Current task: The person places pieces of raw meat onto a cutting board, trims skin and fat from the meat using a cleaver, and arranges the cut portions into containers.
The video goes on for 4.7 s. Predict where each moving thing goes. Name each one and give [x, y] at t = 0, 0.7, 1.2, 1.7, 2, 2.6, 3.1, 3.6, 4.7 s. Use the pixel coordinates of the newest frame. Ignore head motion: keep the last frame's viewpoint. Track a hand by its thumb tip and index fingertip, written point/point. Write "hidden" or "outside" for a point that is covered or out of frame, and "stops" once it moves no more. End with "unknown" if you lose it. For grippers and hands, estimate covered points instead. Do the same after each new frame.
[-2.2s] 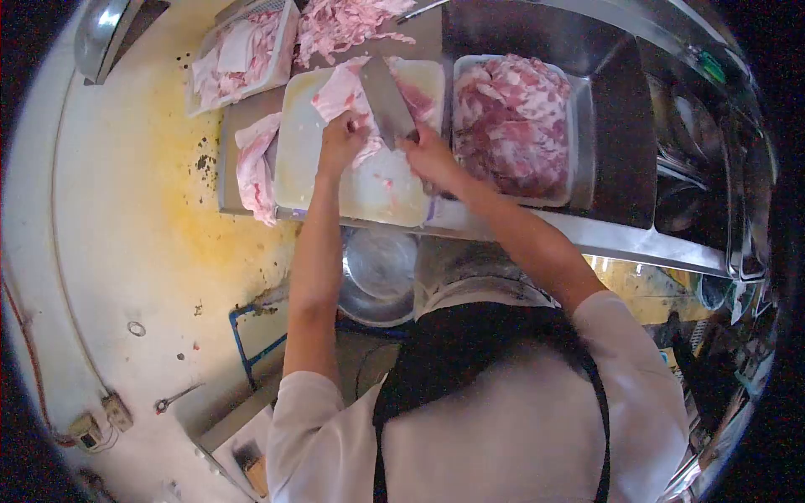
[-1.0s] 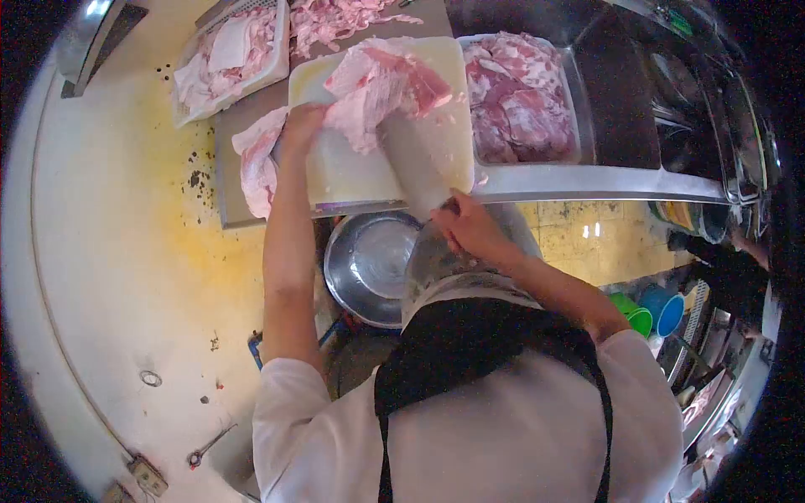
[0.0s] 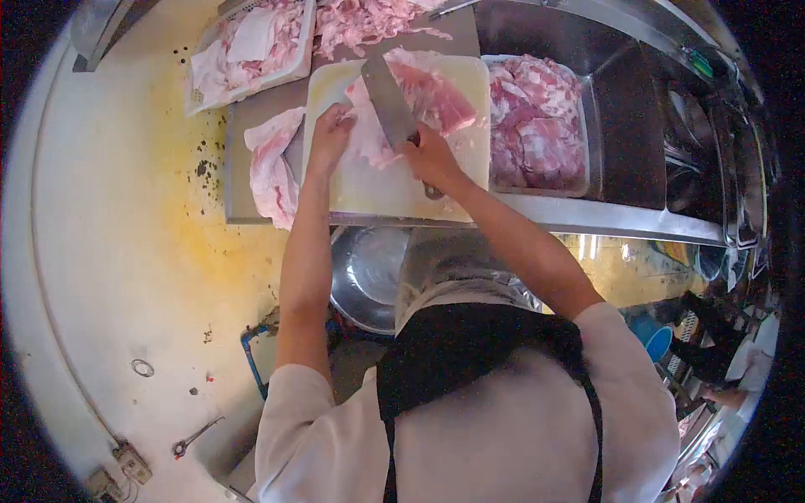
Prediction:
steel cleaver: [390, 103] [405, 182] [363, 125] [451, 202] [470, 208] [522, 188] [491, 160] [391, 111] [417, 143]
slab of raw pork: [413, 101] [406, 102] [409, 100] [410, 101] [410, 101] [424, 98] [391, 119] [380, 126] [387, 119]
wide flap of pork fat: hidden [326, 158] [339, 161] [277, 143] [208, 51] [207, 73] hidden hidden hidden
left hand: [354, 118]/[356, 114] [322, 141]/[321, 136] [366, 143]/[356, 132] [276, 131]/[279, 124] [221, 46]/[213, 38] [402, 56]/[404, 55] [356, 163]/[341, 154] [355, 208]/[345, 202] [345, 155]/[352, 154]
right hand: [401, 146]/[409, 144] [429, 225]/[436, 215] [395, 169]/[397, 155] [484, 254]/[493, 235] [501, 266]/[509, 254] [530, 250]/[534, 238] [516, 205]/[517, 196] [429, 141]/[427, 128] [461, 172]/[456, 165]

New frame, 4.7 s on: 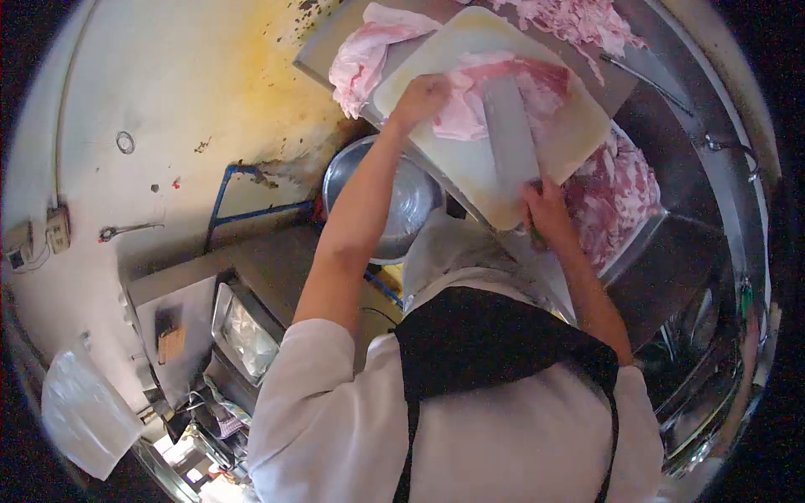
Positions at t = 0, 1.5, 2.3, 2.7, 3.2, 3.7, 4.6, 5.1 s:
steel cleaver: [511, 133] [468, 150] [438, 98] [482, 177] [558, 214] [594, 204] [460, 60] [549, 222]
slab of raw pork: [503, 94] [505, 94] [505, 90] [499, 93] [517, 97] [577, 77] [509, 79] [509, 85]
strip of pork skin and fat: [458, 116] [425, 106] [439, 128] [351, 59] outside hidden hidden hidden
left hand: [445, 90]/[451, 94] [414, 83]/[413, 88] [435, 115]/[436, 104] [333, 17]/[344, 24] [506, 74]/[515, 52] [535, 29]/[537, 19] [462, 99]/[465, 88] [502, 146]/[509, 124]
right hand: [524, 186]/[524, 176] [476, 202]/[479, 202] [460, 157]/[470, 133] [503, 235]/[518, 209] [550, 273]/[561, 261] [571, 262]/[575, 253] [485, 109]/[490, 90] [559, 284]/[572, 266]

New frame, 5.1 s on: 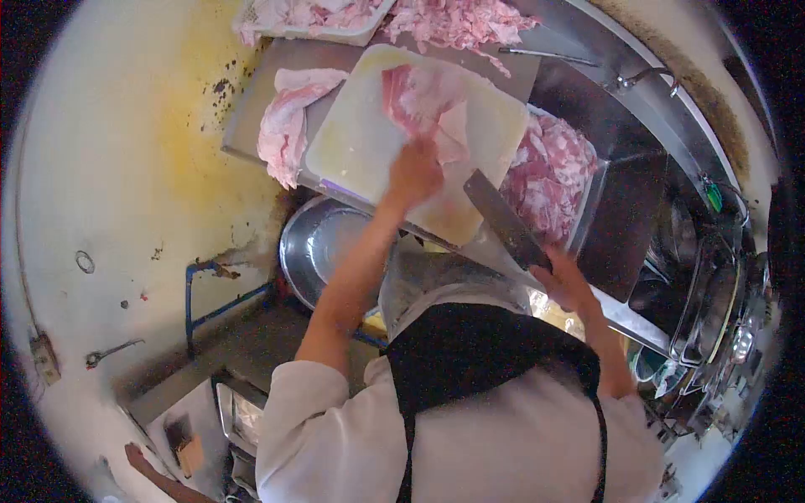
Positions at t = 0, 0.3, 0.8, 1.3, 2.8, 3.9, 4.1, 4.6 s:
steel cleaver: [503, 220] [522, 223] [533, 232] [497, 146] [480, 224] [462, 150] [430, 214] [456, 217]
slab of raw pork: [425, 111] [439, 109] [439, 112] [536, 70] [470, 120] [473, 133] [464, 131] [457, 127]
left hand: [436, 169]/[436, 146] [412, 130]/[407, 109] [417, 91]/[406, 82] [482, 53]/[486, 24] [426, 139]/[419, 113] [427, 144]/[425, 149] [402, 131]/[401, 135] [408, 111]/[403, 113]
right hand: [534, 269]/[538, 249] [530, 279]/[537, 274] [538, 288]/[544, 281] [508, 201]/[509, 193] [504, 271]/[501, 273] [445, 202]/[449, 196] [422, 263]/[424, 263] [447, 273]/[451, 273]

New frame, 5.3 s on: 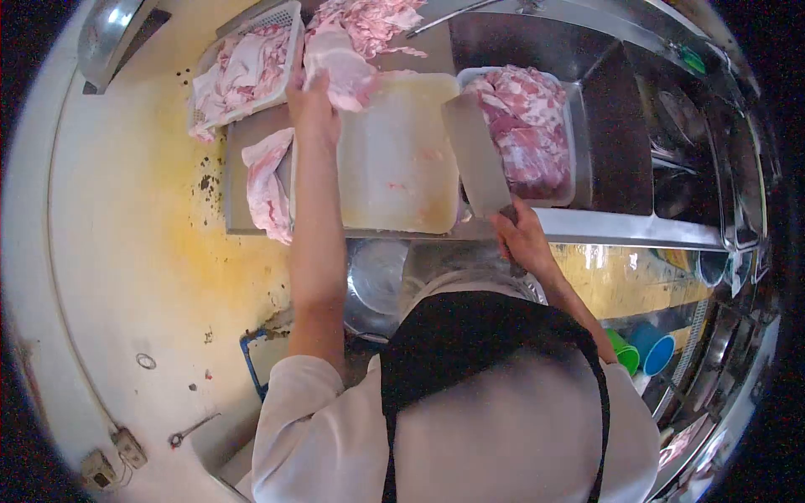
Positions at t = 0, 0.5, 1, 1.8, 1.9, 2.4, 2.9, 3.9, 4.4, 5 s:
steel cleaver: [477, 153] [379, 140] [434, 180] [384, 155] [390, 158] [403, 160] [372, 150] [322, 138] [449, 197] [508, 190]
slab of raw pork: [340, 69] [357, 122] [347, 130] [339, 132] [340, 133] [340, 130] [344, 129] [334, 119] [344, 121] [364, 121]
small pork fat trimming: hidden hidden hidden hidden hidden hidden [372, 172] [362, 175] [190, 95] hidden
left hand: [325, 69]/[311, 65] [371, 165]/[362, 170] [354, 167]/[348, 166] [359, 168]/[354, 168] [358, 168]/[354, 168] [352, 159]/[345, 153] [352, 164]/[346, 161] [346, 162]/[342, 158] [198, 101]/[192, 96] [367, 125]/[375, 116]
right hand: [493, 217]/[494, 208] [420, 180]/[422, 163] [484, 211]/[484, 195] [436, 177]/[435, 161] [442, 179]/[439, 162] [451, 192]/[445, 174] [421, 177]/[419, 157] [361, 158]/[358, 141] [484, 245]/[495, 235] [518, 252]/[526, 241]

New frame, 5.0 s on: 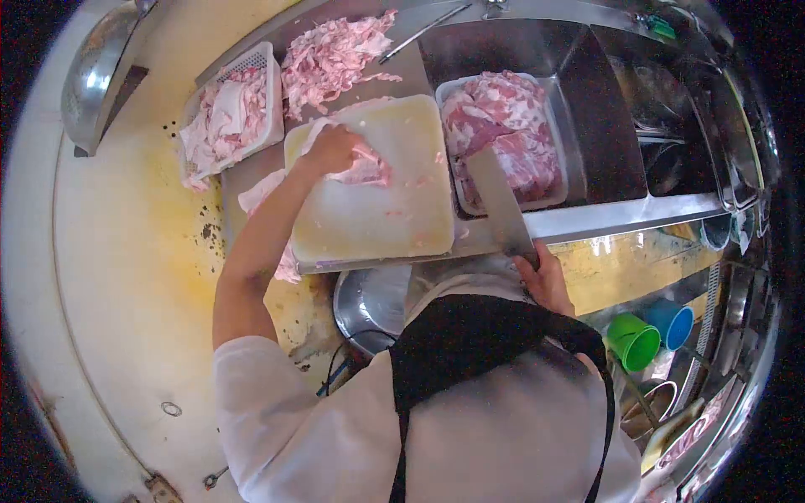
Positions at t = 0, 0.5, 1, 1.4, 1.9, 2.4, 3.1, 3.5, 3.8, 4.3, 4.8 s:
steel cleaver: [499, 201] [485, 152] [408, 157] [389, 153] [402, 174] [385, 151] [387, 164] [397, 180] [387, 191] [358, 167] [344, 172]
slab of raw pork: [350, 156] [364, 104] [382, 144] stops
left hand: [353, 158]/[360, 148] [310, 117]/[309, 126] [385, 179]/[356, 164] [389, 179]/[359, 165] [349, 173]/[351, 173] [364, 178]/[358, 179] [357, 173]/[356, 170] [344, 179]/[351, 182] [341, 183]/[340, 183] [344, 182]/[345, 175] [325, 189]/[331, 198]
right hand: [518, 261]/[524, 248] [507, 209]/[506, 199] [448, 183]/[446, 166] [427, 180]/[426, 176] [435, 209]/[437, 204] [418, 184]/[423, 180] [420, 196]/[419, 182] [429, 217]/[428, 206] [418, 228]/[419, 214] [393, 204]/[401, 198] [380, 203]/[383, 187]

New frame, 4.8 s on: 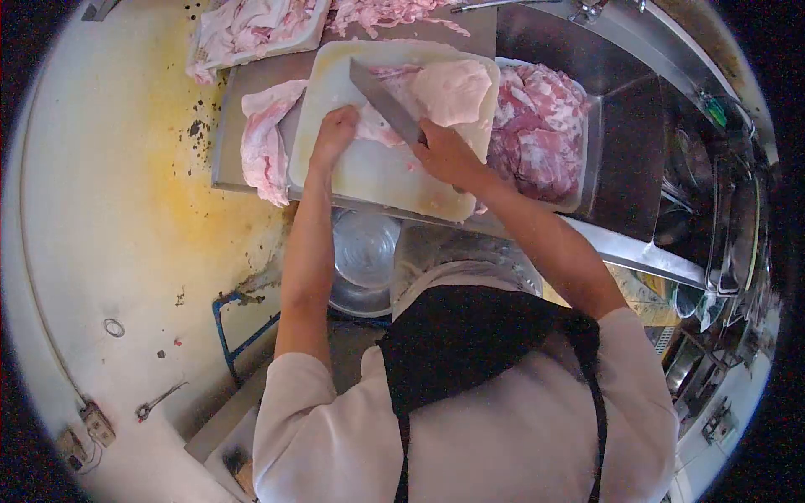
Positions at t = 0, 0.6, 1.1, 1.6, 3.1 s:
steel cleaver: [386, 102] [483, 173] [587, 172] [543, 176] [539, 122]
honing steel rod: [493, 4] [493, 4] [583, 13] [583, 14] [502, 116]
small pork fat trimming: [372, 127] [221, 28] hidden hidden hidden
left hand: [352, 114]/[355, 125] [215, 14]/[226, 12] [496, 29]/[480, 8] [501, 45]/[496, 45] [438, 186]/[433, 191]
right hand: [415, 148]/[422, 133] [521, 236]/[530, 215] [571, 212]/[572, 205] [569, 215]/[579, 200] [564, 167]/[566, 139]

